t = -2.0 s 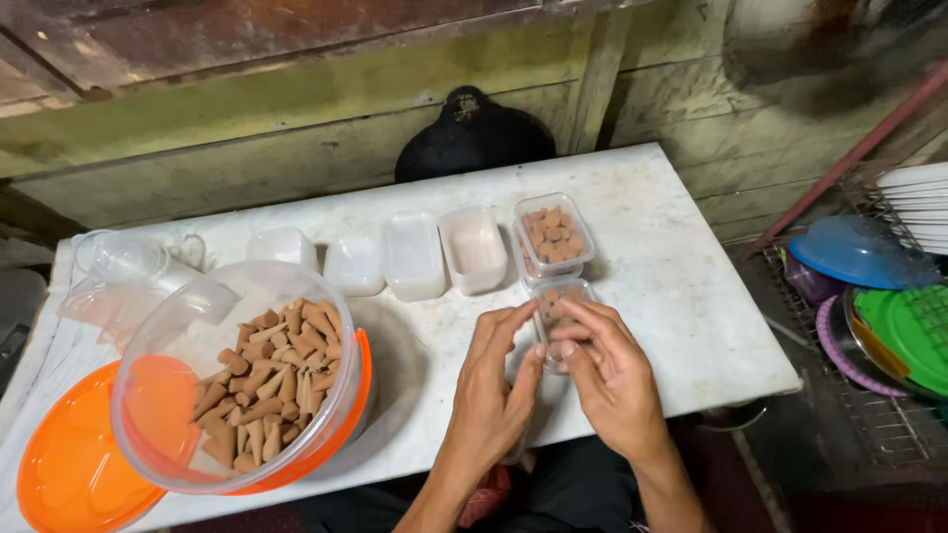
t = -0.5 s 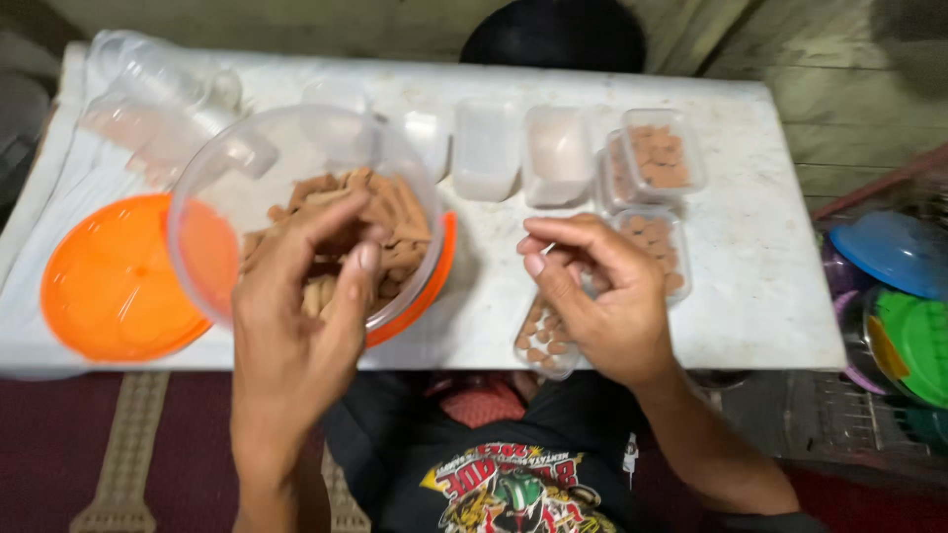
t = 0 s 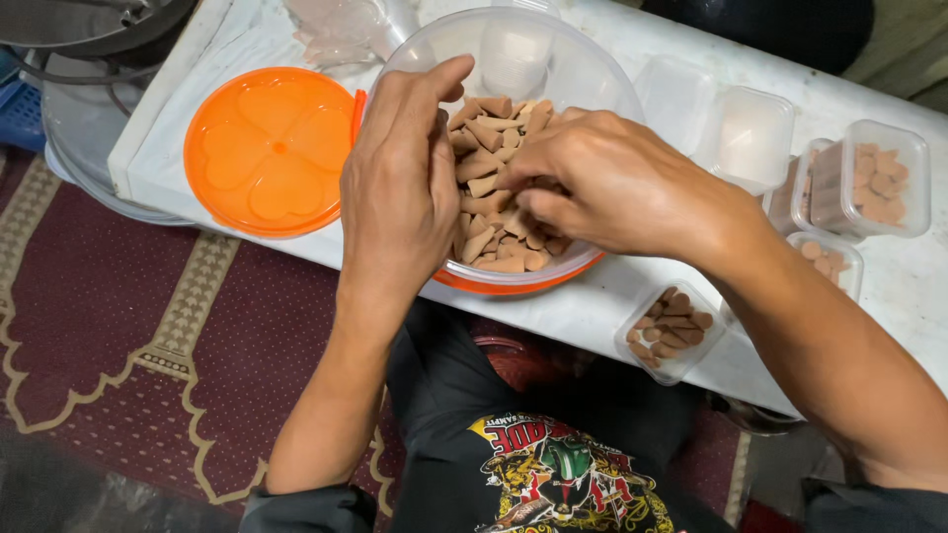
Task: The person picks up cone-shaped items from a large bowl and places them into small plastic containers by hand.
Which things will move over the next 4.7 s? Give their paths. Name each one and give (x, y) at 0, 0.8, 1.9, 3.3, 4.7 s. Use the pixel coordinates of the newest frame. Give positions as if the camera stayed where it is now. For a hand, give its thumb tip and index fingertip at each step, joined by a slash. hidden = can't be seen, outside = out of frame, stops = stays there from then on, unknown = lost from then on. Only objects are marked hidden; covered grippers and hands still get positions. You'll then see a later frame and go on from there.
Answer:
brown incense cone: hidden (632, 215) (696, 322) hidden hidden
left hand: (429, 141)/(466, 60) (573, 167)/(592, 103) (661, 305)/(673, 285) (866, 334)/(899, 298) (425, 131)/(447, 67)
right hand: (531, 198)/(521, 208) (661, 199)/(653, 192) (687, 334)/(700, 316) (860, 328)/(838, 319) (540, 192)/(523, 200)

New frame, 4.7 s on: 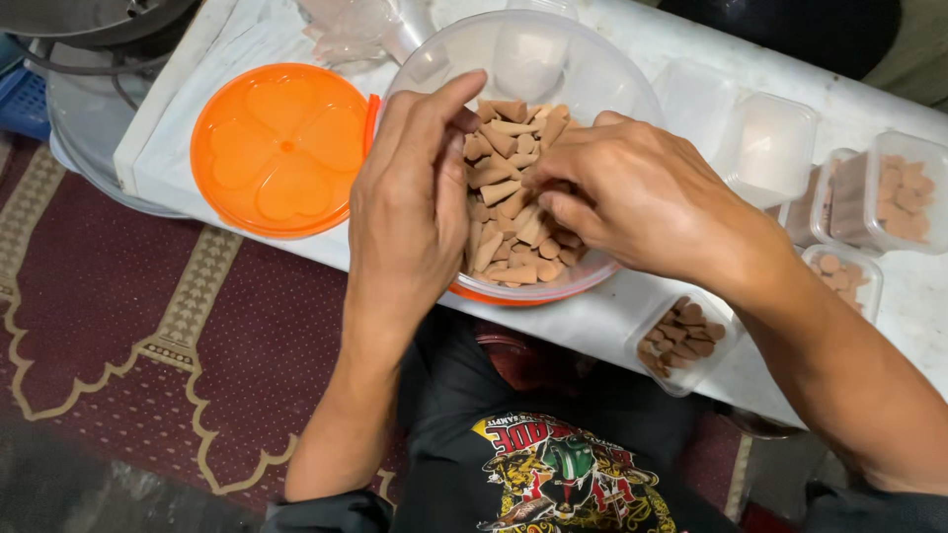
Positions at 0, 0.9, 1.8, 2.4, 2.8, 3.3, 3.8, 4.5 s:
brown incense cone: hidden (757, 284) (763, 343) (701, 323) (694, 317) hidden hidden hidden
left hand: (450, 140)/(474, 76) (753, 288)/(766, 251) (697, 328)/(678, 291) (670, 306)/(678, 302) (673, 305)/(680, 301) (692, 302)/(695, 264) (583, 188)/(582, 122) (474, 157)/(497, 93)
right hand: (559, 199)/(541, 207) (761, 292)/(765, 282) (753, 346)/(770, 333) (698, 326)/(704, 316) (696, 323)/(697, 322) (703, 328)/(713, 317) (691, 217)/(695, 222) (552, 241)/(568, 254)

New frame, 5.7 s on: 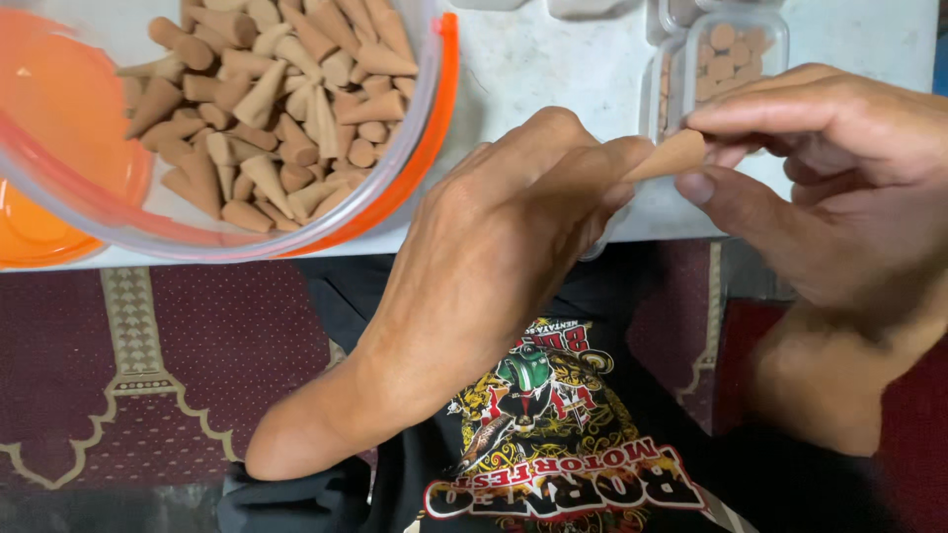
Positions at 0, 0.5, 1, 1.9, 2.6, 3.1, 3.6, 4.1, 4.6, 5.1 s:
brown incense cone: (668, 155) (608, 196) (577, 199) (576, 194) hidden hidden hidden hidden hidden hidden
left hand: (613, 195)/(694, 146) (570, 170)/(574, 142) (557, 198)/(564, 179) (554, 196)/(569, 169) (550, 195)/(565, 168) (547, 199)/(563, 168) (561, 196)/(568, 196) (567, 204)/(581, 196) (554, 230)/(577, 189) (561, 229)/(586, 191)
right hand: (681, 173)/(708, 110) (617, 205)/(634, 198) (590, 206)/(580, 191) (603, 202)/(591, 190) (591, 212)/(576, 190) (589, 203)/(589, 197) (594, 210)/(605, 201) (629, 240)/(627, 219) (599, 244)/(600, 227) (606, 238)/(609, 224)

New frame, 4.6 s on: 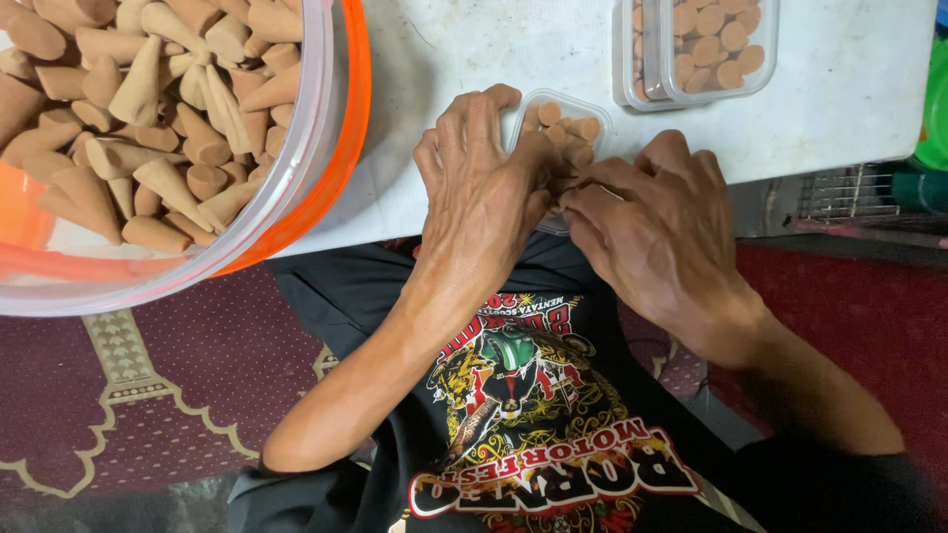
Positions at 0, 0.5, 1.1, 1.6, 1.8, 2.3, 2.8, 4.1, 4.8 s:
left hand: (519, 206)/(540, 158) (526, 207)/(549, 161) outside outside outside outside outside (487, 180)/(491, 147) (487, 186)/(496, 155)
right hand: (572, 216)/(571, 198) (578, 210)/(580, 194) (114, 105)/(84, 84) (247, 137)/(262, 121) (231, 105)/(242, 114) (257, 99)/(287, 102) (256, 124)/(296, 113) (535, 206)/(540, 189) (515, 193)/(505, 191)

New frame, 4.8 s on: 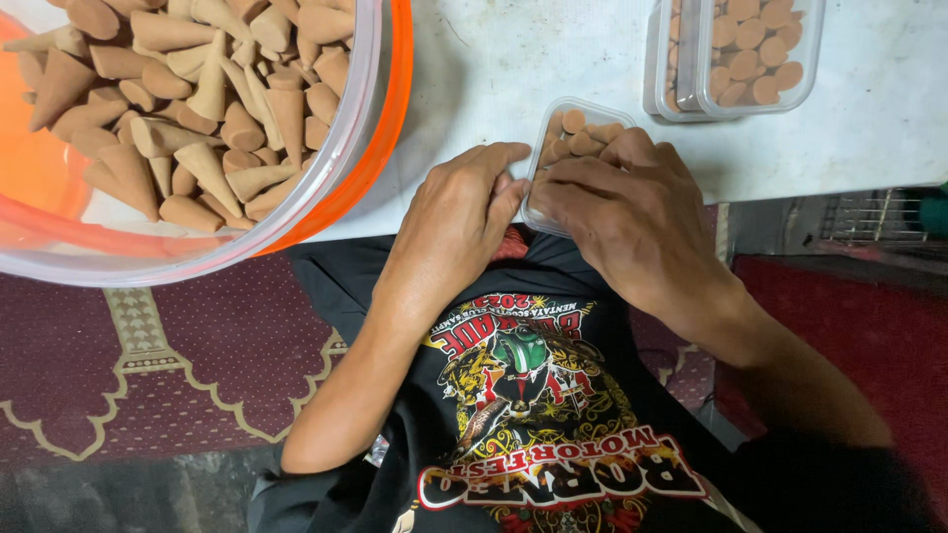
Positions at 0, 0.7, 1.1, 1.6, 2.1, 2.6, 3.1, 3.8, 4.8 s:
left hand: (518, 184)/(528, 153) (522, 187)/(528, 154) (523, 186)/(527, 139) (542, 178)/(550, 149) (548, 185)/(557, 151) (556, 185)/(569, 147) (241, 287)/(254, 193) (109, 4)/outside (667, 135)/(662, 116)
right hand: (546, 193)/(536, 190) (548, 198)/(545, 185) (569, 191)/(555, 182) (594, 179)/(588, 171) (595, 186)/(581, 163) (634, 153)/(632, 160) (411, 148)/(389, 140) outside (705, 100)/(759, 40)

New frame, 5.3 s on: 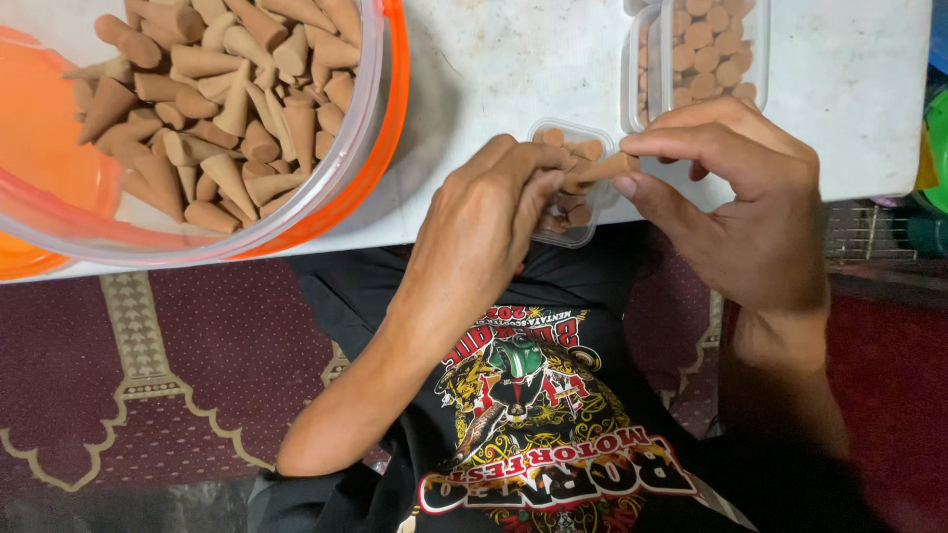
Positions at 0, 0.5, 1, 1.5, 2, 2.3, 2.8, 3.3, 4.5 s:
brown incense cone: (604, 169) (553, 178) (549, 174) hidden hidden hidden hidden (567, 177) (586, 179)
left hand: (553, 176)/(565, 159) (535, 155)/(528, 118) (523, 167)/(530, 129) (527, 161)/(525, 123) (536, 154)/(534, 112) (527, 171)/(530, 120) (532, 173)/(533, 120) (529, 173)/(528, 121) (546, 189)/(527, 204)
right hand: (617, 174)/(627, 145) (557, 184)/(555, 178) (550, 186)/(549, 177) (554, 182)/(556, 176) (564, 169)/(563, 161) (556, 165)/(561, 158) (553, 192)/(555, 177) (570, 197)/(578, 176) (612, 188)/(600, 170)

